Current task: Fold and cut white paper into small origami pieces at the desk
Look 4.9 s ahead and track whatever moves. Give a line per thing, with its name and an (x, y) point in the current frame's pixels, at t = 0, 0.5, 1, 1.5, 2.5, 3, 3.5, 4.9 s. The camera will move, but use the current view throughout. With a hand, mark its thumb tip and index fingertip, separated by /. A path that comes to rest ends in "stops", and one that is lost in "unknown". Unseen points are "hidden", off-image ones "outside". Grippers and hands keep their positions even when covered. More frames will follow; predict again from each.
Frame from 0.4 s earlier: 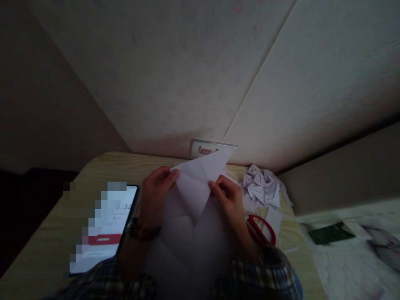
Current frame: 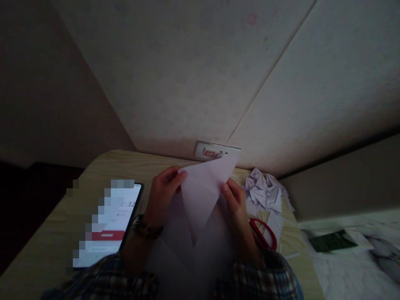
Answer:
folded white paper: (204, 185) (201, 185) (200, 186) (196, 185) (204, 190) (204, 195) (205, 196) (207, 185)
left hand: (190, 171)/(185, 175) (200, 177)/(194, 172) (199, 177)/(194, 173) (196, 176)/(190, 170) (194, 176)/(197, 177) (196, 179)/(201, 182) (198, 180)/(202, 184) (199, 182)/(205, 179)
right hand: (217, 183)/(215, 193) (212, 184)/(213, 192) (219, 179)/(217, 190) (231, 177)/(240, 167) (220, 181)/(216, 185) (219, 182)/(216, 192) (214, 184)/(211, 191) (220, 184)/(211, 183)

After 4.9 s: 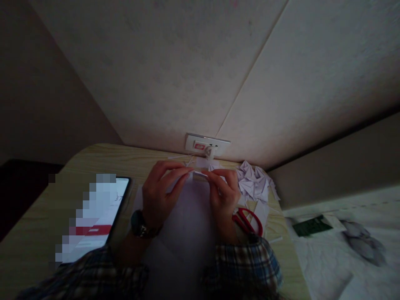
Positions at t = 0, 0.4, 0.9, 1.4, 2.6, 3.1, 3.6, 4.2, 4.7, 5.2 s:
folded white paper: (196, 177) (192, 170) (152, 162) (105, 144) (200, 168) (193, 154) (193, 158) (189, 161) (192, 156) (194, 159)
left hand: (188, 173)/(194, 171) (174, 168)/(179, 170) (122, 153)/(122, 169) (131, 132)/(133, 133) (184, 167)/(177, 169) (180, 166)/(172, 167) (200, 182)/(194, 181) (202, 184)/(196, 174) (200, 182)/(194, 174) (198, 182)/(194, 174)
right hand: (209, 176)/(200, 175) (212, 174)/(221, 158) (213, 174)/(216, 161) (211, 173)/(211, 163) (209, 171)/(206, 179) (213, 172)/(207, 172) (204, 178)/(207, 177) (196, 180)/(201, 183) (197, 178)/(201, 181) (203, 178)/(207, 179)

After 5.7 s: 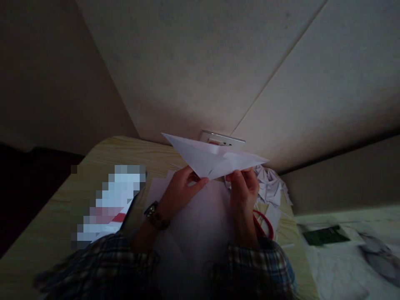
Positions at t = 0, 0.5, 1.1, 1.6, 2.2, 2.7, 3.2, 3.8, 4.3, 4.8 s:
folded white paper: (212, 158) (216, 159) (215, 157) (217, 153) (217, 151) (218, 152) (217, 152) (200, 158) (196, 170) (196, 170)
left hand: (212, 180)/(207, 175) (211, 182)/(209, 173) (213, 180)/(207, 173) (213, 178)/(206, 176) (213, 176)/(205, 175) (210, 174)/(202, 177) stops
right hand: (231, 170)/(234, 174) (216, 173)/(221, 171) (209, 178)/(214, 177) (213, 175)/(217, 177) (215, 174)/(218, 180) (213, 175)/(216, 181) (211, 173)/(214, 179) (202, 180)/(204, 179) (204, 179)/(204, 174) (216, 174)/(216, 186)

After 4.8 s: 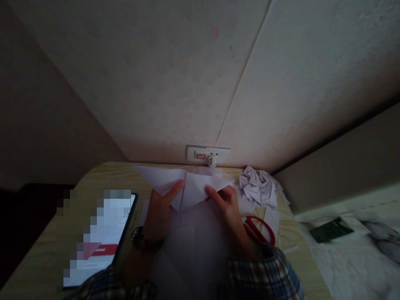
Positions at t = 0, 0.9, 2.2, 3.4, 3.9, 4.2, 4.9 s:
folded white paper: (186, 186) (194, 168) (205, 185) (200, 182) (205, 183) (202, 194) (204, 193)
left hand: (183, 176)/(181, 172) (190, 183)/(187, 185) (186, 182)/(186, 173) (180, 179)/(172, 178) (190, 185)/(188, 173) (185, 181)/(181, 175) (188, 182)/(181, 178)
right hand: (205, 187)/(208, 198) (239, 175)/(218, 183) (209, 187)/(206, 182) (207, 188)/(204, 187) (214, 183)/(214, 185) (214, 183)/(213, 183) (214, 182)/(213, 182)

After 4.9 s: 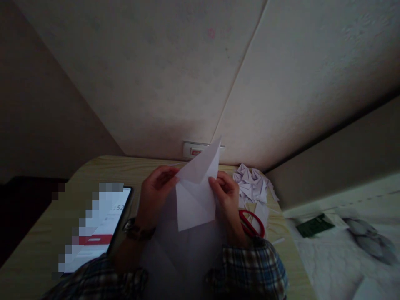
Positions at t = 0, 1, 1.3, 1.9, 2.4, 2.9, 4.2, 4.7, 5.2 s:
folded white paper: (198, 187) (205, 200) (202, 200) (189, 180) (192, 180) (196, 189) (190, 190) (193, 195) (209, 183)
left hand: (183, 176)/(177, 172) (184, 180)/(188, 182) (182, 176)/(188, 182) (177, 171)/(171, 164) (187, 182)/(179, 174) (195, 190)/(190, 181) (181, 172)/(177, 185) (184, 177)/(182, 174) (193, 191)/(190, 184)
right hand: (208, 177)/(207, 177) (213, 179)/(210, 176) (212, 180)/(209, 179) (230, 175)/(207, 171) (217, 174)/(216, 184) (208, 177)/(209, 181) (205, 178)/(206, 188) (207, 177)/(210, 187) (225, 171)/(225, 179)

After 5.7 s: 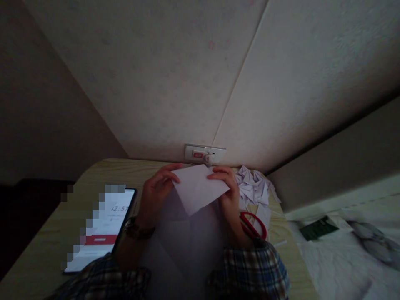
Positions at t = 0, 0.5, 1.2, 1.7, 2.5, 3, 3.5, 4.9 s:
folded white paper: (198, 187) (183, 182) (189, 191) (186, 195) (184, 182) (182, 178) (125, 212) hidden
red-handled scissors: (251, 224) (251, 224) (251, 224) (251, 224) (251, 224) (251, 224) (239, 223) outside
left hand: (180, 177)/(178, 183) (181, 176)/(166, 156) (190, 182)/(185, 179) (173, 173)/(165, 191) (179, 171)/(180, 182) (191, 187)/(180, 177) unknown
right hand: (211, 182)/(209, 179) (207, 182)/(195, 180) (205, 180)/(205, 190) (202, 183)/(209, 198) (203, 180)/(201, 191) (220, 183)/(214, 199) (245, 231)/(242, 225) unknown

